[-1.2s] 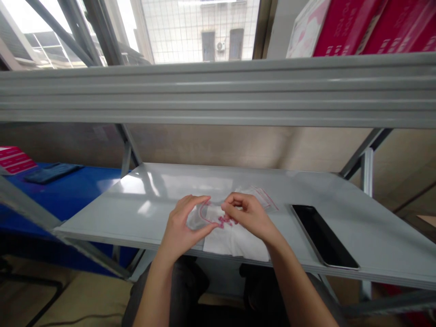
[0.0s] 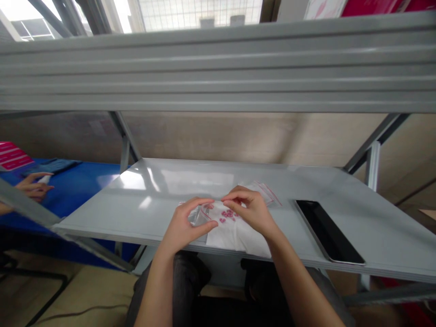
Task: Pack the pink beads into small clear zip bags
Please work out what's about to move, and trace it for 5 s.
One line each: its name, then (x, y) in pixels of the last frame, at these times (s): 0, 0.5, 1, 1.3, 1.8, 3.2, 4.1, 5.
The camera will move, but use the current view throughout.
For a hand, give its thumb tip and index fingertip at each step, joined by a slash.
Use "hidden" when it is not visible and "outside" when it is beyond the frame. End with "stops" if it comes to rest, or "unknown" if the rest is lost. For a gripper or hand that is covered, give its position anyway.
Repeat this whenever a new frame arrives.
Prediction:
right hand: (223, 204)/(221, 206) (237, 216)/(237, 221) (220, 205)/(216, 206) (227, 216)/(224, 218) (226, 218)/(223, 220) (228, 208)/(225, 210) (223, 217)/(220, 218) (216, 217)/(214, 220)

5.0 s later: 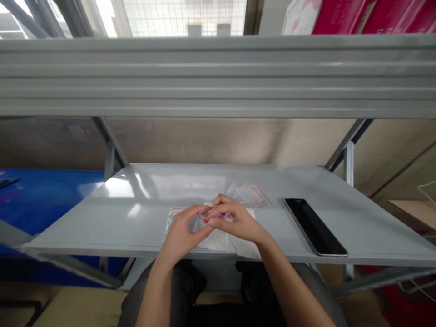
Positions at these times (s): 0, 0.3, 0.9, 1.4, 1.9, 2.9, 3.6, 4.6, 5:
small clear zip bag: (199, 223) (199, 228) (198, 225) (200, 227) (192, 232) (197, 235) (179, 231) (178, 224) (178, 224)
left hand: (212, 223)/(213, 212) (209, 221)/(207, 209) (192, 210)/(186, 207) (192, 214)/(189, 205) (201, 223)/(204, 228) (194, 224)/(190, 228) (175, 211)/(176, 213) (208, 186)/(212, 182) (218, 204)/(224, 202)
right hand: (208, 222)/(206, 225) (215, 217)/(215, 222) (215, 212)/(212, 201) (216, 211)/(219, 199) (210, 223)/(209, 218) (203, 215)/(203, 225) (191, 218)/(189, 211) (254, 195)/(256, 189) (255, 196)/(255, 191)

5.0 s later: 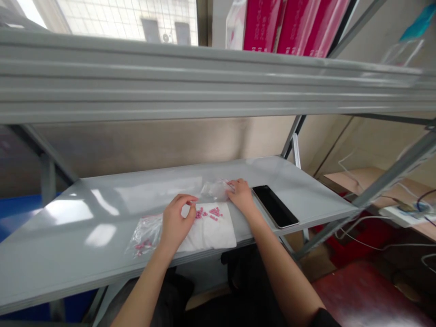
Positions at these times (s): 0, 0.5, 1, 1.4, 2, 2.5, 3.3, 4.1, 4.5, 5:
small clear zip bag: (218, 189) (213, 190) (202, 203) (196, 207) (197, 218) (196, 221) (198, 222) (195, 224) (200, 229) (203, 228)
left hand: (192, 205)/(198, 202) (196, 203)/(191, 192) (191, 200)/(185, 191) (190, 205)/(186, 199) (206, 223)/(201, 227) (194, 219)/(191, 233) (212, 230)/(207, 208) (212, 235)/(205, 210) (218, 244)/(212, 216) (217, 237)/(213, 215)
right hand: (229, 191)/(228, 186) (220, 187)/(217, 191) (210, 200)/(214, 204) (204, 207)/(208, 211) (196, 221)/(205, 220) (200, 219)/(206, 220) (210, 218)/(212, 220) (215, 202)/(219, 207) (219, 218)/(219, 220) (219, 217)/(219, 221)

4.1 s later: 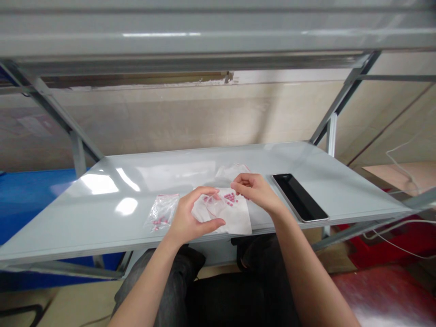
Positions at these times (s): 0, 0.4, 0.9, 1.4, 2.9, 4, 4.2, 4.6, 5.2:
small clear zip bag: (208, 208) (214, 214) (216, 212) (215, 214) (217, 215) (216, 217) (216, 217) (217, 217) (215, 209)
left hand: (226, 221)/(219, 194) (232, 231)/(226, 201) (231, 223)/(227, 201) (230, 222)/(228, 201) (230, 227)/(228, 205) (230, 227)/(229, 205) (230, 227)/(228, 205) (230, 227)/(228, 206) (227, 217)/(221, 199)
right hand: (230, 187)/(234, 193) (232, 204)/(233, 205) (233, 203)/(232, 206) (234, 204)/(232, 206) (226, 198)/(225, 198) (224, 202)/(222, 203) (229, 196)/(226, 199) (226, 196)/(225, 199) (220, 213)/(218, 203)

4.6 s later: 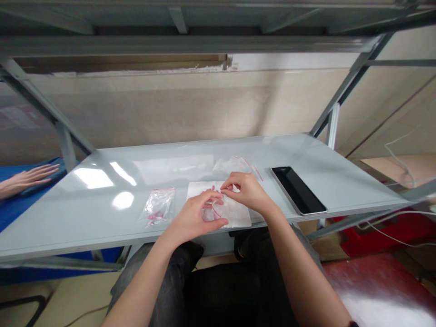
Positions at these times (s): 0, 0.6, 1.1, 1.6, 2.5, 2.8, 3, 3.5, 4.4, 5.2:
small clear zip bag: (213, 212) (211, 203) (202, 205) (198, 203) (202, 211) (202, 213) (203, 209) (206, 207) (181, 186) (153, 204)
left hand: (227, 222)/(225, 200) (224, 211)/(218, 194) (222, 209)/(209, 195) (205, 189)/(200, 192) (213, 197)/(212, 199) (211, 196)/(211, 197) (209, 196)/(210, 197) (207, 195)/(207, 195) (186, 180)/(185, 185) (153, 184)/(146, 175)
right hand: (224, 190)/(222, 193) (217, 208)/(214, 198) (217, 202)/(215, 205) (219, 187)/(219, 182) (215, 195)/(216, 200) (217, 193)/(218, 198) (222, 189)/(223, 195) (228, 186)/(229, 192) (217, 192)/(218, 198) (232, 178)/(230, 186)

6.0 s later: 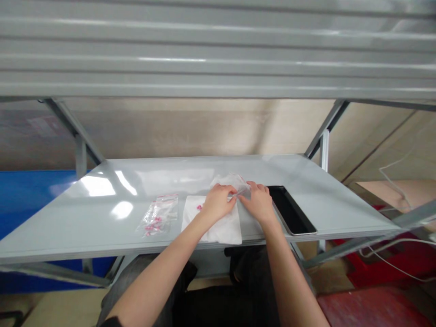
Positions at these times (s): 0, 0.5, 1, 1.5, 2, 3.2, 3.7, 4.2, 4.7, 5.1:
small clear zip bag: (237, 189) (215, 198) (199, 212) (203, 228) (196, 229) stops
left hand: (234, 198)/(238, 196) (204, 197)/(200, 196) (187, 212)/(186, 212) (200, 221)/(198, 238) (188, 229)/(186, 246) (208, 229)/(202, 209) (207, 229)/(204, 210) (211, 232)/(209, 213) stops
right hand: (241, 195)/(247, 183) (221, 201)/(222, 204) (207, 214)/(213, 219) (199, 229)/(206, 231) (206, 221)/(210, 229) (212, 219)/(215, 226) (231, 200)/(230, 205) (227, 209)/(229, 213) (223, 209)/(224, 210) (215, 210)/(214, 211)

